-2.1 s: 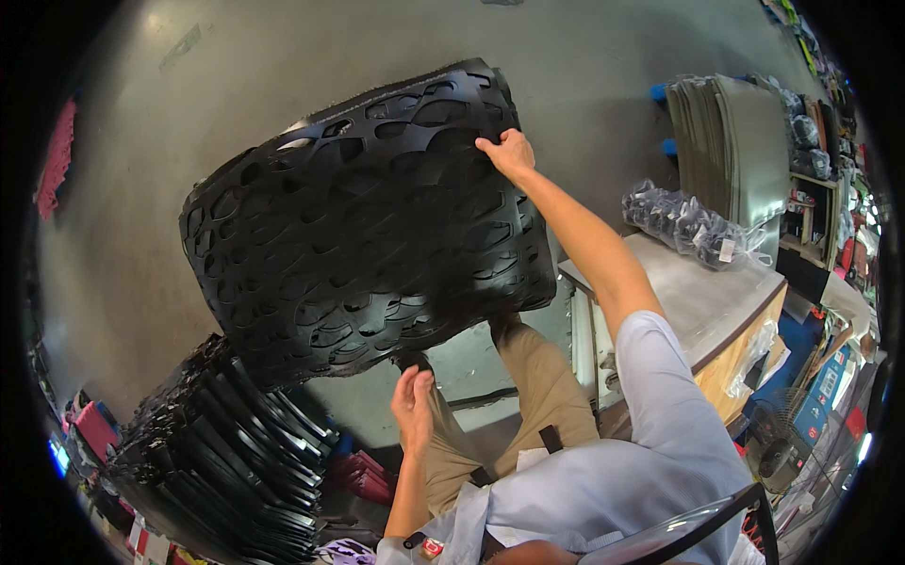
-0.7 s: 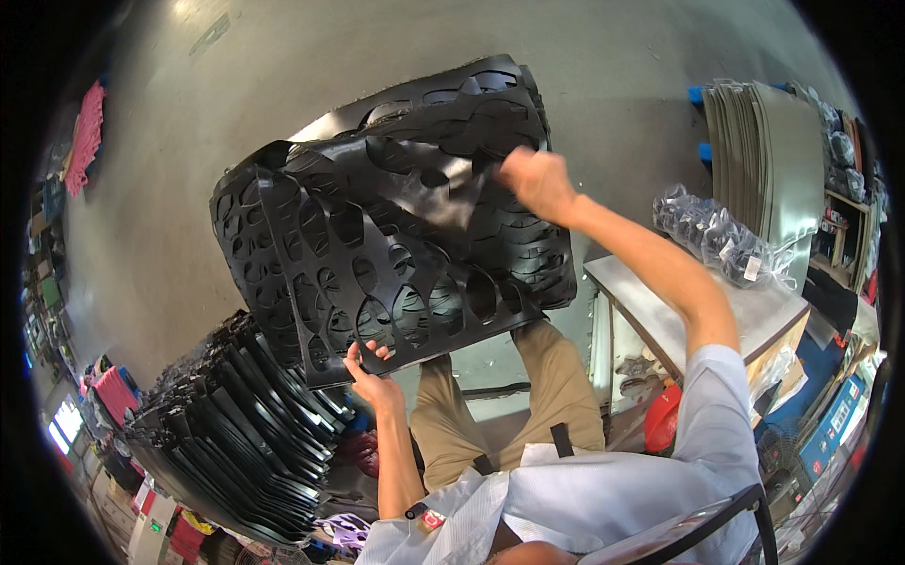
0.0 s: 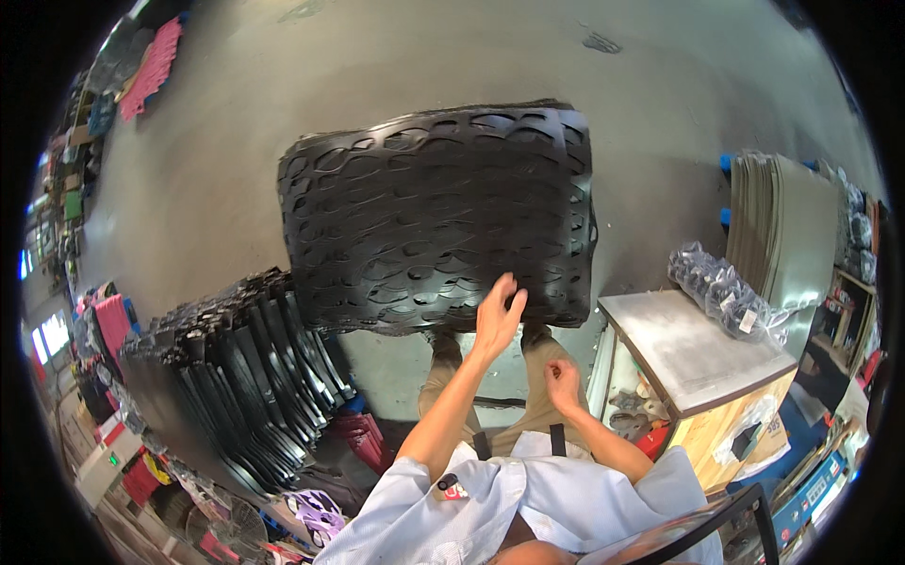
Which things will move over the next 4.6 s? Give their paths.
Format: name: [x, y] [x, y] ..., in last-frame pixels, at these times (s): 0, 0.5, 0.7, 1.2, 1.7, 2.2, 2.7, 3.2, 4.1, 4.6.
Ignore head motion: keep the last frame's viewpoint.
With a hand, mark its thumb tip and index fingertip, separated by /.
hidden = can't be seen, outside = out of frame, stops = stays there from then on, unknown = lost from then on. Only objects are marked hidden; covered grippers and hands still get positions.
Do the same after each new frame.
smooth black rubber sheet: [167, 417] [167, 417] [167, 417] [167, 417] [177, 425] [184, 428] [189, 425] [185, 438] [177, 426] [169, 417]
left hand: [520, 295]/[503, 276] [264, 446]/[246, 445] [225, 435]/[206, 438] [233, 428]/[206, 428] [236, 430]/[209, 429] [237, 430]/[216, 430] [239, 434]/[222, 434] [200, 461]/[202, 460] [220, 456]/[222, 454] [198, 440]/[205, 439]
right hand: [547, 365]/[549, 363] [470, 357]/[473, 360] [397, 377]/[403, 376] [185, 362]/[176, 342] [178, 340]/[180, 327] [187, 337]/[186, 319] [192, 332]/[193, 310] [196, 361]/[206, 349] [199, 393]/[214, 388] [186, 443]/[193, 431]

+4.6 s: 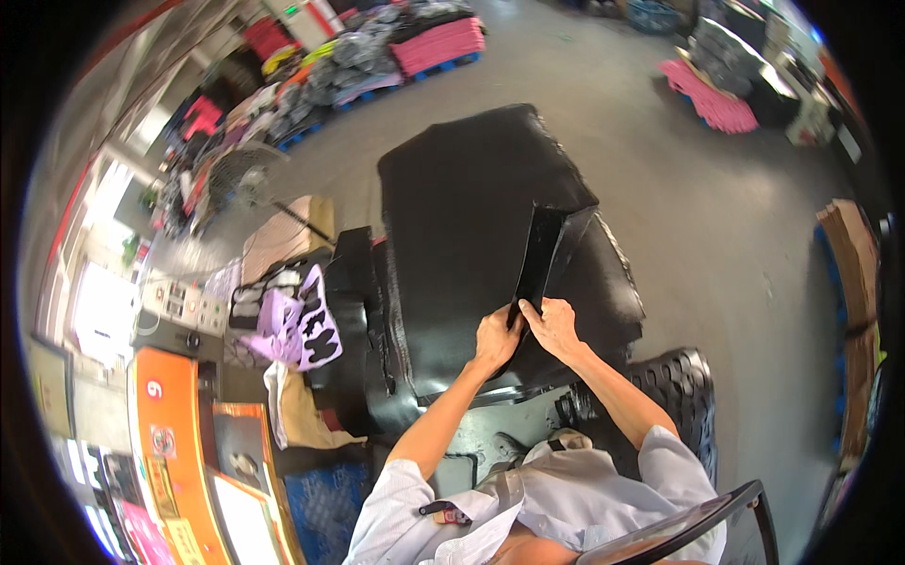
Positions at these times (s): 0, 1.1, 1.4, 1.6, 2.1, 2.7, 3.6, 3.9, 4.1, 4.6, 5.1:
smooth black rubber sheet: [544, 268] [347, 420] [414, 472] [427, 508] [400, 522] [423, 539] [385, 547] [388, 523] [386, 525] [399, 521] [399, 555]
left hand: [519, 315]/[512, 318] [249, 504]/[256, 503] [299, 560]/outside outside [305, 558]/[271, 556] [345, 559]/[343, 552] [341, 562]/[343, 554] outside/[350, 558] outside outside outside
right hand: [522, 302]/[541, 320] [319, 372]/[353, 362] [387, 333]/[405, 327] [349, 328]/[365, 320] [296, 471]/[300, 464] [349, 553]/[348, 549] [367, 564]/[357, 551] [355, 525]/[356, 521] [348, 537]/[347, 532] outside/[360, 563] [354, 558]/[350, 556]

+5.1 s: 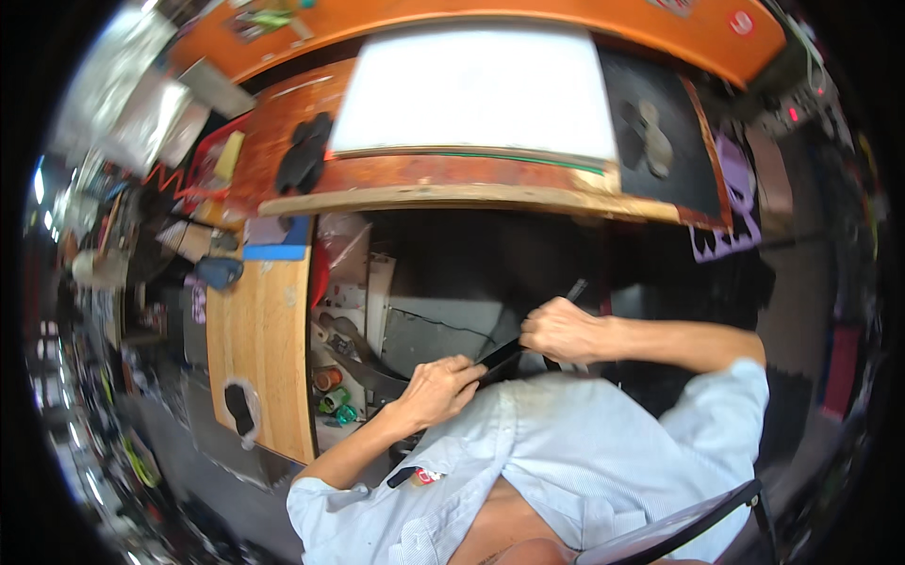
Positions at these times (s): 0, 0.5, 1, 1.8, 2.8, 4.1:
smooth black rubber sheet: [502, 360] [506, 221] [498, 213] [480, 79] [495, 137] [474, 86]
left hand: [474, 383]/[478, 370] [444, 303]/[448, 288] [424, 277]/[430, 258] [272, 0]/outside [356, 233]/[357, 253] [367, 93]/[367, 97]
right hand: [537, 352]/[541, 345] [522, 221]/[519, 208] [524, 185]/[523, 185] [566, 228]/[562, 197] [620, 240]/[619, 244] [595, 90]/[608, 90]

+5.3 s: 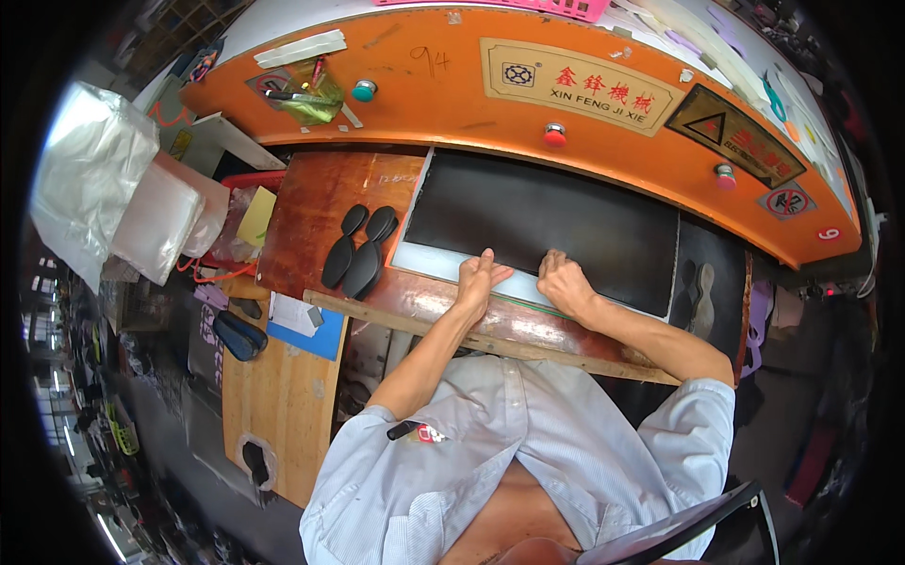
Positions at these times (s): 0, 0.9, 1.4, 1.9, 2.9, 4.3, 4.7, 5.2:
smooth black rubber sheet: [537, 226] [552, 235] [547, 238] [522, 246] stops
sole-shaped metal cutting die: [703, 299] [696, 304] [516, 230] [446, 212] [456, 166] [449, 196] [503, 237] [518, 253]
red-brown sliding press table with white board: [502, 261] [502, 261] [502, 261] [502, 261] [517, 213] [484, 265] stops
left hand: [487, 247]/[492, 263] [388, 251]/[393, 262] [405, 254]/[399, 273] [413, 262]/[410, 277] [433, 227]/[432, 229] [417, 229]/[418, 215] [412, 267]/[408, 256] [421, 271]/[415, 264]
right hand: [553, 276]/[553, 261] [685, 323]/[702, 309] [506, 263]/[525, 235] [427, 237]/[445, 213] [717, 184]/[711, 189] [433, 234]/[465, 205] [488, 268]/[512, 246] [501, 283]/[526, 260]

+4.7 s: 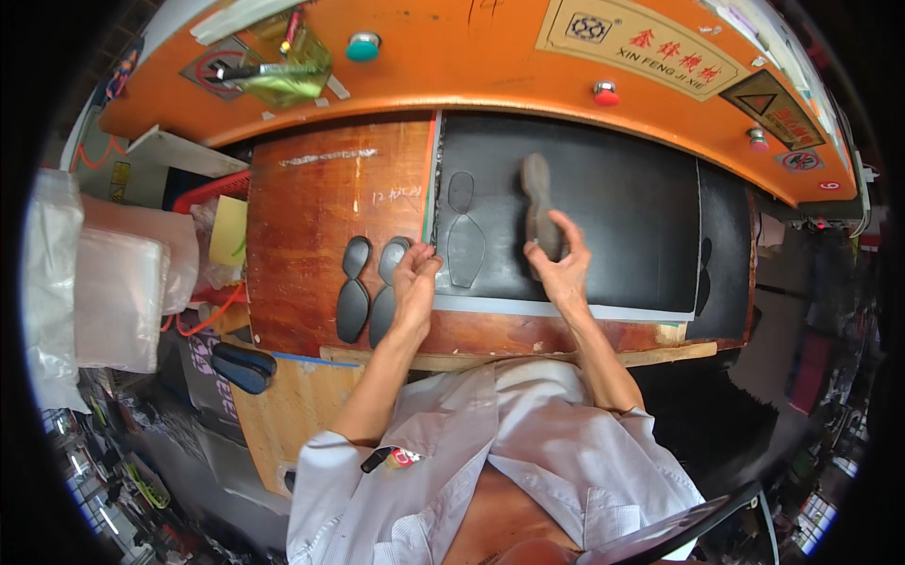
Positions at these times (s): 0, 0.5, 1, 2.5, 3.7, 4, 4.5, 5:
sole-shaped metal cutting die: [539, 208] [557, 223] [560, 225] [562, 233] [562, 233] [562, 233] [562, 233] hidden
single black rubber sole piece: [464, 233] [459, 238] [453, 239] [395, 301] hidden hidden hidden hidden
stack of black rubber soles: [353, 290] [353, 290] [353, 290] [354, 291] [387, 302] [385, 305] [377, 336] [377, 336]
left hand: [439, 256]/[426, 243] [448, 258]/[436, 249] [442, 248]/[445, 243] [364, 298]/[345, 285] [387, 306]/[374, 285] [380, 315]/[352, 300] [383, 405]/[379, 397] [356, 427]/[354, 421]
right hand: [530, 244]/[549, 215] [541, 256]/[566, 229] [531, 254]/[556, 228] [417, 323]/[423, 315] [436, 346]/[437, 340] [427, 337]/[423, 334] [203, 343]/[164, 358] [63, 367]/[58, 357]

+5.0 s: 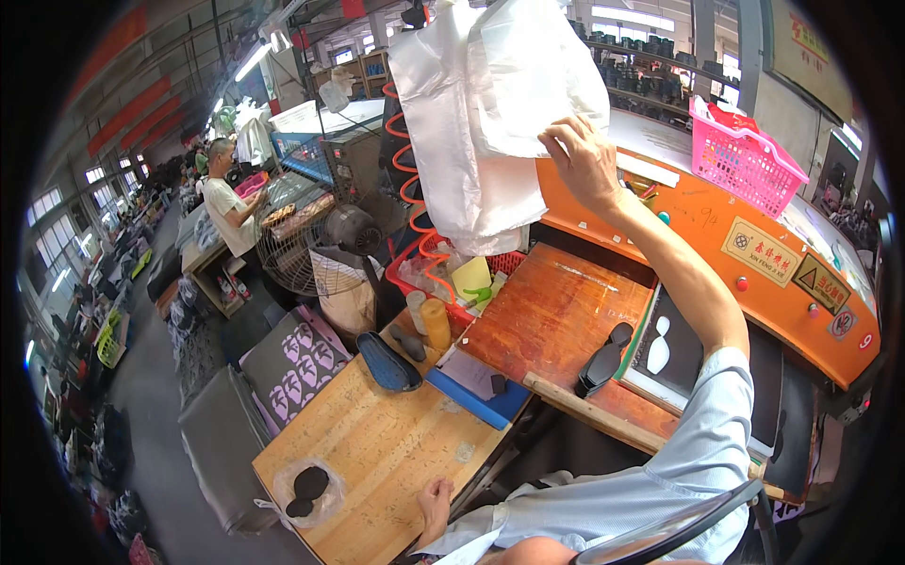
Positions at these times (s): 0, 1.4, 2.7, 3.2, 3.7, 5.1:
clear plastic bag: [537, 85] [432, 484] [410, 507] [417, 500] [350, 451] [425, 483]
left hand: [446, 481]/[445, 477] [400, 470]/[388, 456] [387, 540]/[371, 541] [381, 520]/[369, 510] [356, 512]/[338, 507] [370, 513]/[378, 505]
right hand: [540, 142]/[549, 140] [422, 459]/[442, 455] [417, 454]/[432, 458] [436, 455]/[433, 449] [420, 433]/[412, 427] [451, 428]/[449, 438]

